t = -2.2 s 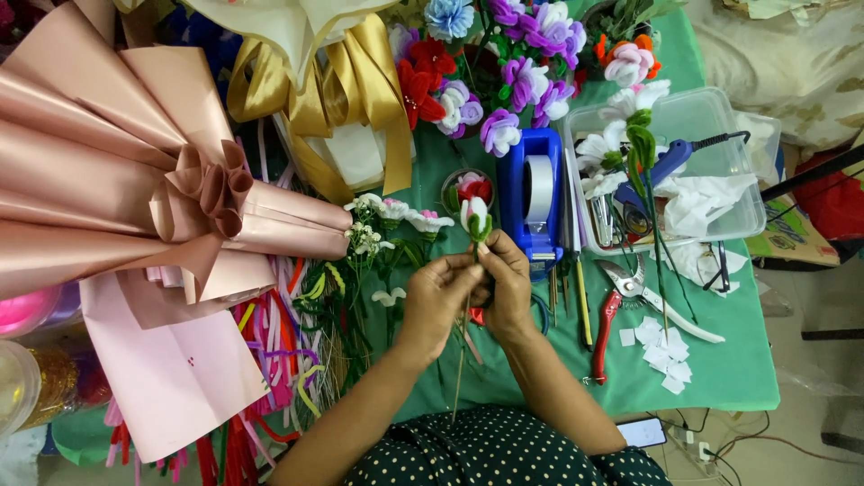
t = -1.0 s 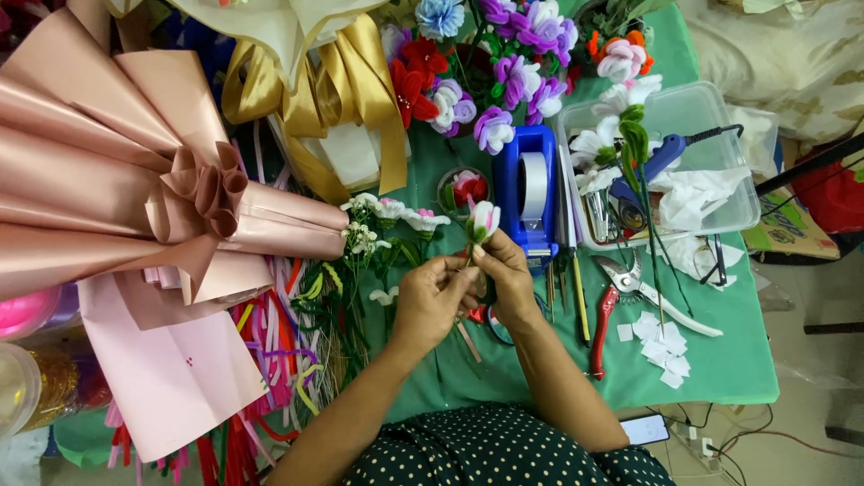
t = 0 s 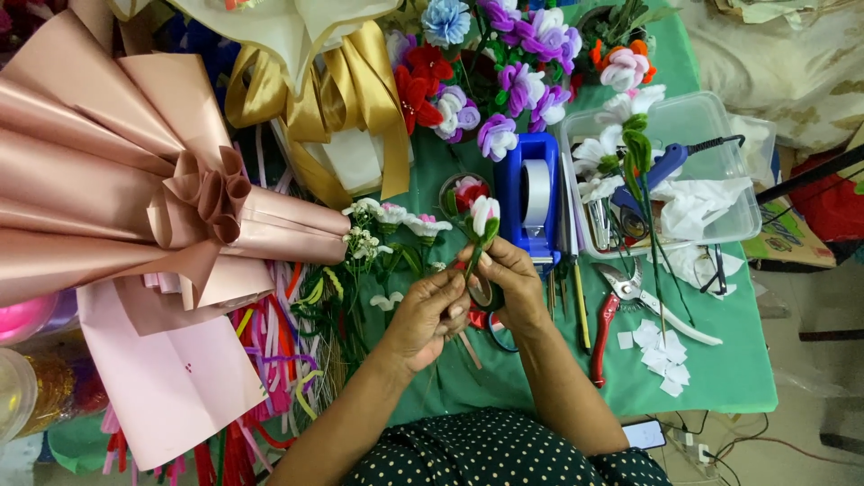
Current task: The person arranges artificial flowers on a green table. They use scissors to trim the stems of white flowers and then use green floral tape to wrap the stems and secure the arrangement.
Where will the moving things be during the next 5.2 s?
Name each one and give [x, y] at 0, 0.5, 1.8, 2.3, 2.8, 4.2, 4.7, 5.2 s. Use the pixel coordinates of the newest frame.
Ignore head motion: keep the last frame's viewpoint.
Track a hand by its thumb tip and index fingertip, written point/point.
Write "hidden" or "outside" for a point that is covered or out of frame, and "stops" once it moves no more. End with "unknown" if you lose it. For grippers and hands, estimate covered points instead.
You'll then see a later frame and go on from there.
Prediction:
white and pink flower bud on a stem: [483, 232] [485, 233] [480, 229] [482, 230] [477, 229] [482, 238] [459, 243] [462, 228]
green floral tape roll: [485, 292] [482, 291] [480, 287] [481, 292] [478, 293] [482, 303] [475, 295] [466, 286]
right hand: [477, 256]/[465, 254] [480, 252]/[469, 259] [484, 251]/[474, 258] [487, 250]/[478, 258] [480, 253]/[473, 260] [483, 259]/[472, 268] [451, 259]/[437, 257] [459, 245]/[455, 258]

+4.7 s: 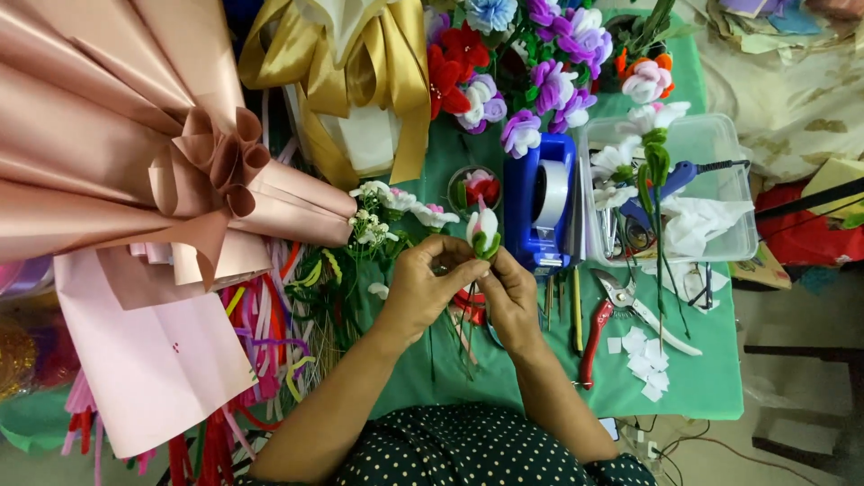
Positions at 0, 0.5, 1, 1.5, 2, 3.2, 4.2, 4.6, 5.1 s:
white and pink flower bud on a stem: [483, 244] [487, 229] [492, 234] [491, 231] [496, 230] [504, 231] [510, 229] [503, 228] [516, 227]
green floral tape roll: [491, 298] [486, 289] [491, 287] [490, 289] [497, 292] [494, 295] [501, 303] [499, 303] [508, 304]
left hand: [490, 265]/[477, 251] [490, 280]/[480, 259] [479, 264]/[482, 271] [479, 265]/[483, 276] [483, 268]/[488, 278] [479, 280]/[489, 291] [477, 284]/[492, 299] [474, 287]/[488, 301] [475, 294]/[490, 310]
right hand: [476, 261]/[460, 257] [483, 247]/[476, 259] [483, 253]/[479, 257] [486, 250]/[478, 252] [486, 254]/[474, 258] [492, 251]/[478, 254] [492, 267]/[475, 278] [484, 263]/[468, 274] [499, 264]/[479, 275]

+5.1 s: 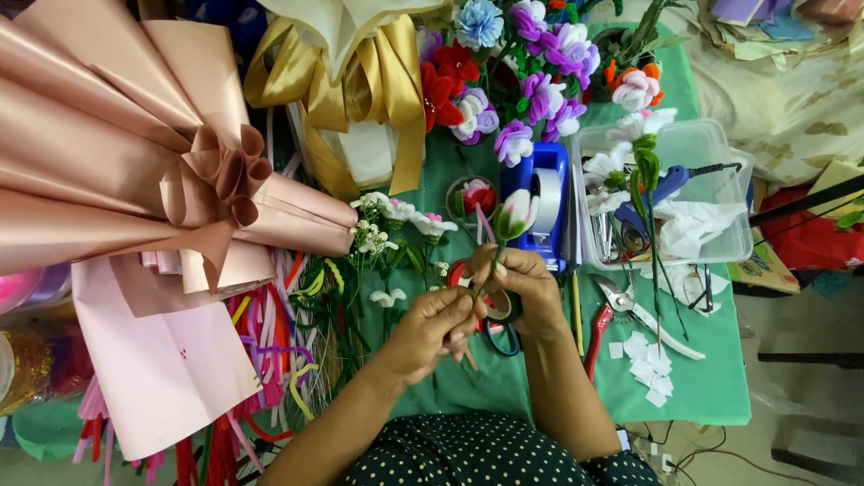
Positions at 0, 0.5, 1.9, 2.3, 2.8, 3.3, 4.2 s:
white and pink flower bud on a stem: [508, 229] [499, 225] [491, 224] [475, 225] [477, 211] [479, 194] [459, 173]
green floral tape roll: [501, 304] [489, 300] [485, 308] [485, 316] [487, 305] [468, 278] [448, 199]
left hand: [469, 296]/[485, 312] [466, 293]/[480, 300] [462, 292]/[475, 304] [457, 300]/[462, 316] [475, 302]/[466, 284] [441, 258]/[454, 261] [443, 243]/[452, 255]
right hand: [490, 265]/[472, 276] [482, 263]/[467, 269] [472, 266]/[463, 274] [464, 275]/[454, 283] [472, 256]/[459, 268] [452, 240]/[457, 261] [449, 222]/[447, 234]

